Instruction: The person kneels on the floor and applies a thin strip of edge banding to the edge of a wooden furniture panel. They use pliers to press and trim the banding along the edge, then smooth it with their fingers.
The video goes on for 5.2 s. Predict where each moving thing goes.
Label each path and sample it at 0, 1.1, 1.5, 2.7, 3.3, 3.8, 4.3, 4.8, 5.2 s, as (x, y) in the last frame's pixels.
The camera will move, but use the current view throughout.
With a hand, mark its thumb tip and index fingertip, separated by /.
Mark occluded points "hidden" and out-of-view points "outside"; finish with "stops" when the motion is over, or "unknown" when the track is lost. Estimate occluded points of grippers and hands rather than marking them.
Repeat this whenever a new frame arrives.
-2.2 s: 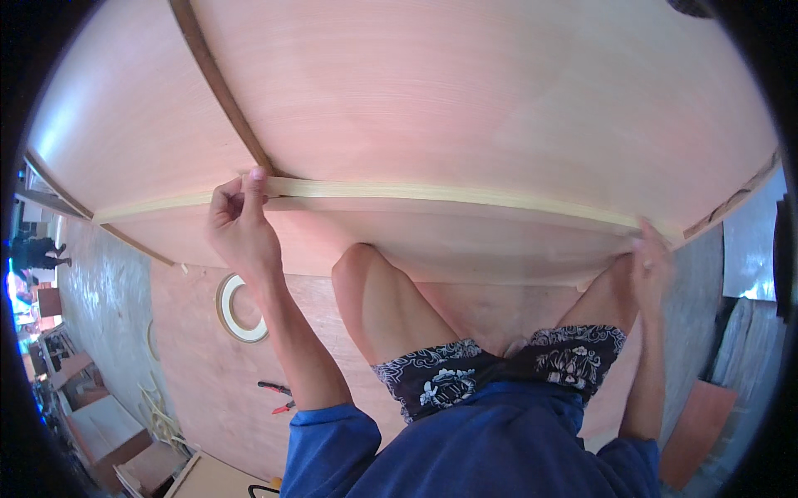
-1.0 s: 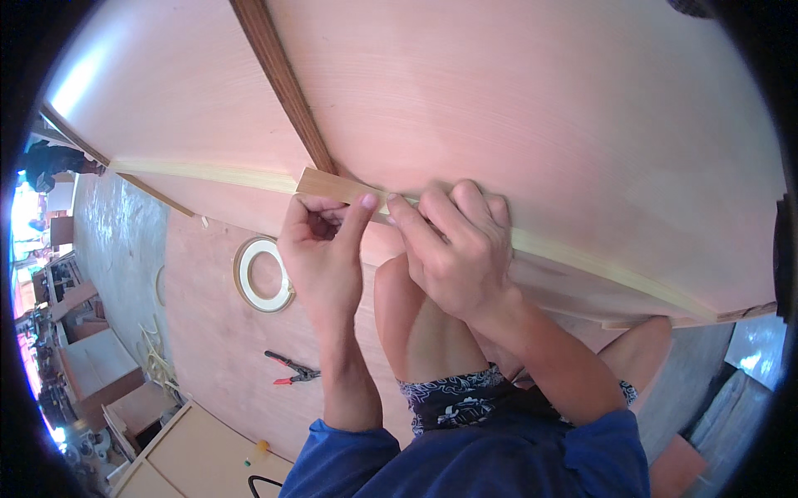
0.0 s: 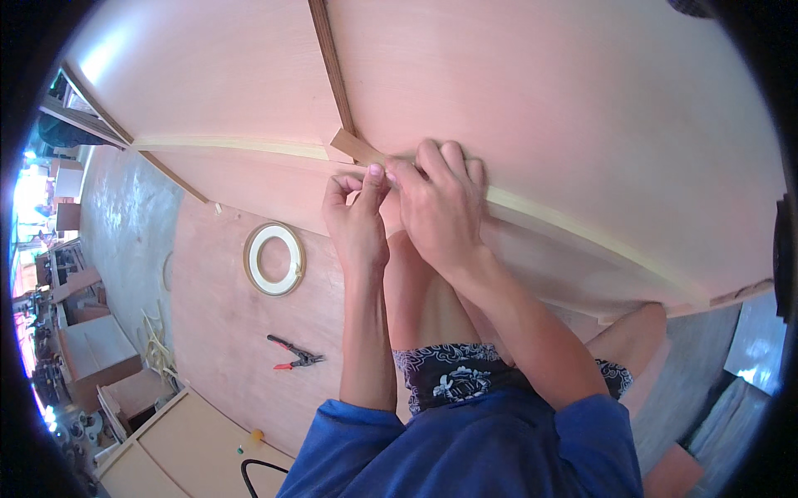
red and black tin snips: (301, 356) (301, 356) (301, 356) (301, 356) (301, 356) (301, 356) (301, 356) (300, 341) (304, 321)
thin pale edge banding strip: (536, 214) (562, 220) (530, 155) (559, 185) stops
left hand: (369, 166)/(361, 185) (424, 169)/(416, 188) (368, 350)/(356, 346) (377, 368)/(395, 306) (414, 411)/(458, 334) (526, 389)/(535, 324) (284, 345)/(278, 335) (302, 354)/(301, 336) (305, 327)/(298, 311)
right hand: (398, 183)/(396, 168) (496, 200)/(496, 196) (501, 173)/(499, 157) (435, 364)/(431, 362) (489, 398)/(484, 385) (567, 356)/(560, 349) (566, 191)/(582, 167) (551, 203)/(578, 187) (501, 280)/(525, 255)

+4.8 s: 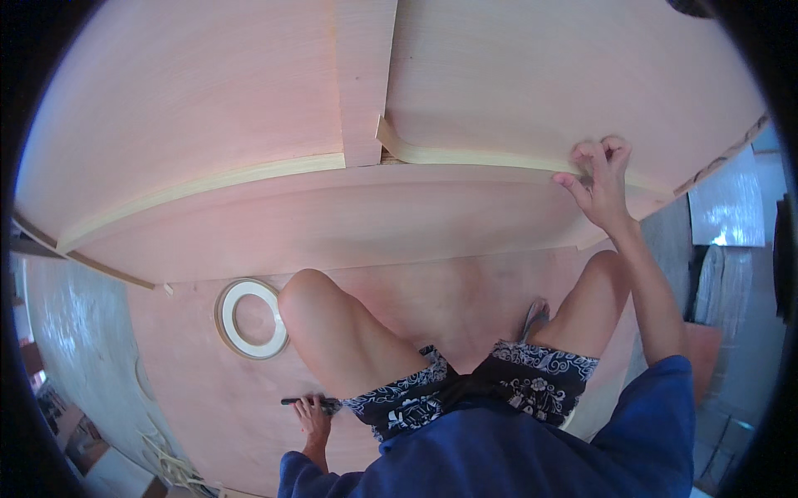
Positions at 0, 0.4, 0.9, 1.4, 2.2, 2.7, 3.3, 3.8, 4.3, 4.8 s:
red and black tin snips: (319, 403) (315, 383) (293, 382) (495, 369) (540, 322) (526, 320) (532, 317) (524, 333) (446, 351) (433, 335)
left hand: (329, 415)/(318, 398) (320, 389)/(306, 376) (293, 392)/(272, 357) (508, 394)/(496, 367) (479, 354)/(468, 297) (415, 367)/(365, 292) (434, 370)/(385, 314) (422, 369)/(383, 336) (439, 353)/(443, 332) (348, 259)/(298, 242)
right hand: (555, 177)/(576, 155) (554, 269)/(570, 237) (438, 439)/(437, 351) (508, 447)/(479, 359) (583, 368)/(517, 330) (568, 364)/(497, 323) (566, 362)/(504, 319) (566, 398)/(494, 338) (476, 418)/(461, 334) (468, 403)/(415, 339)

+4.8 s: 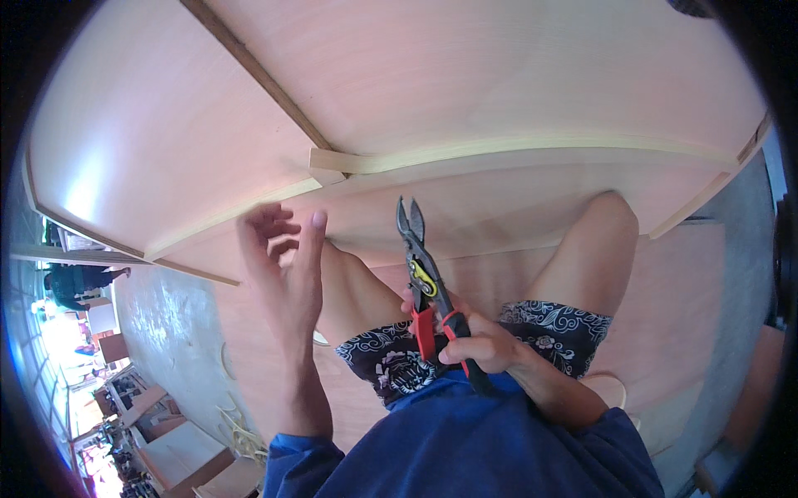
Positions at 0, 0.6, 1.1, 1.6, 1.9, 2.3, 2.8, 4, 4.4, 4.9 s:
red and black tin snips: (431, 294) (386, 276) (367, 270) (357, 260) (353, 260) (354, 258) (351, 259) (451, 306) (445, 285) (409, 265)
thin pale edge banding strip: (530, 141) (512, 149) (504, 149) (496, 151) (494, 151) (496, 152) (497, 150) (522, 153) (519, 157) (532, 157)
left hand: (320, 217)/(291, 209) (320, 167)/(313, 186) (323, 167)/(324, 184) (320, 168)/(322, 182) (321, 167)/(324, 183) (318, 167)/(324, 181) (316, 166)/(322, 183) (358, 179)/(359, 193) (346, 186)/(349, 186) (342, 193)/(345, 182)
right hand: (446, 360)/(407, 294) (383, 323)/(375, 289) (355, 304)/(341, 262) (346, 294)/(353, 291) (348, 300)/(358, 292) (349, 291)/(358, 289) (346, 291)/(354, 286) (460, 344)/(443, 322) (451, 331)/(437, 308) (408, 309)/(396, 288)

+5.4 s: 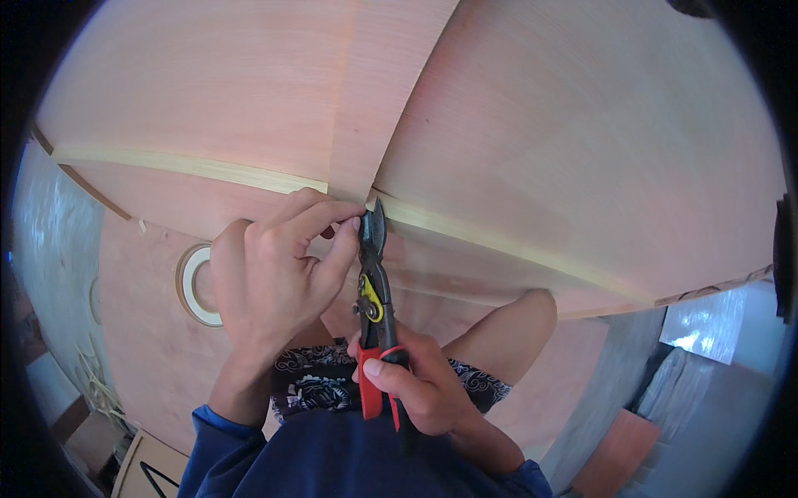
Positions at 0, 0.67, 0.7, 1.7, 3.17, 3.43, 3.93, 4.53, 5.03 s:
red and black tin snips: (378, 314) (361, 318) (361, 318) (357, 313) (342, 325) (341, 317) (352, 320) (355, 320) (348, 314)
thin pale edge banding strip: (517, 248) (500, 248) (499, 248) (507, 242) stops
left hand: (347, 222)/(353, 207) (350, 223)/(351, 209) (350, 224)/(351, 208) (356, 192)/(354, 188) (325, 223)/(345, 200) (331, 202)/(347, 181) (344, 193)/(339, 177) (339, 193)/(334, 181) (335, 195)/(327, 182)
right hand: (368, 367)/(352, 350) (350, 366)/(335, 346) (351, 365)/(336, 344) (341, 353)/(340, 345) (341, 375)/(314, 344) (344, 367)/(311, 331) (357, 362)/(330, 325) (360, 359)/(337, 337) (351, 353)/(334, 340)

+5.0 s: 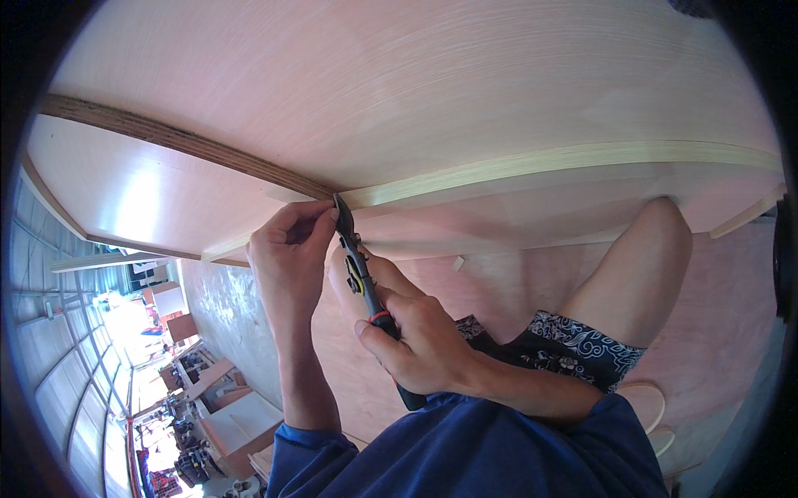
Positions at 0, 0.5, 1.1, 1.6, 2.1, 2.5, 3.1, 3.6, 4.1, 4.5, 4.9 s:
red and black tin snips: (367, 294) (372, 317) (509, 267) (537, 269) (538, 271) (532, 282) (515, 277) (526, 271) (502, 282) stops
thin pale edge banding strip: (536, 162) (532, 163) (542, 162) (556, 158) (557, 156) (557, 160) (547, 151) (547, 151) (547, 151) (523, 157) (499, 164)
left hand: (328, 212)/(326, 204) (324, 252)/(328, 249) (371, 198)/(346, 209) (369, 188)/(355, 210) (367, 190)/(370, 211) (363, 198)/(365, 212) (364, 203)/(357, 210) (375, 197)/(363, 204) (385, 213)/(347, 203) (392, 205)/(348, 199) (392, 210)/(367, 212)
right hand: (359, 325)/(369, 317) (371, 360)/(379, 324) (502, 294)/(508, 248) (512, 294)/(520, 254) (511, 300)/(518, 261) (505, 308)/(514, 273) (517, 293)/(514, 266) (530, 284)/(525, 261) (426, 243)/(404, 213) (390, 211)/(369, 186) (389, 204)/(373, 186)

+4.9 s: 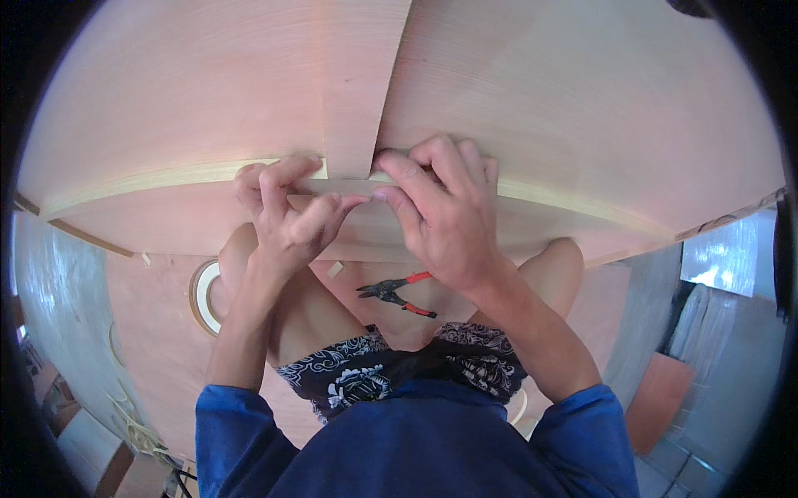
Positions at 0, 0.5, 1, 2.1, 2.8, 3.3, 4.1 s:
red and black tin snips: (394, 293) (394, 293) (394, 293) hidden (528, 333) (593, 313) (533, 174)
thin pale edge banding strip: (530, 194) (537, 192) (536, 192) (550, 220) stops
left hand: (356, 199)/(339, 193) (340, 190)/(358, 183) (339, 188)/(355, 177) (385, 124)/(367, 107) (483, 342)/(492, 321) (474, 335)/(443, 251) (377, 191)/(290, 171)
right hand: (385, 192)/(381, 165) (382, 190)/(384, 163) (383, 185)/(374, 158) (429, 291)/(421, 273) (549, 409)/(594, 344) (750, 356)/(708, 369) (726, 170)/(676, 200)

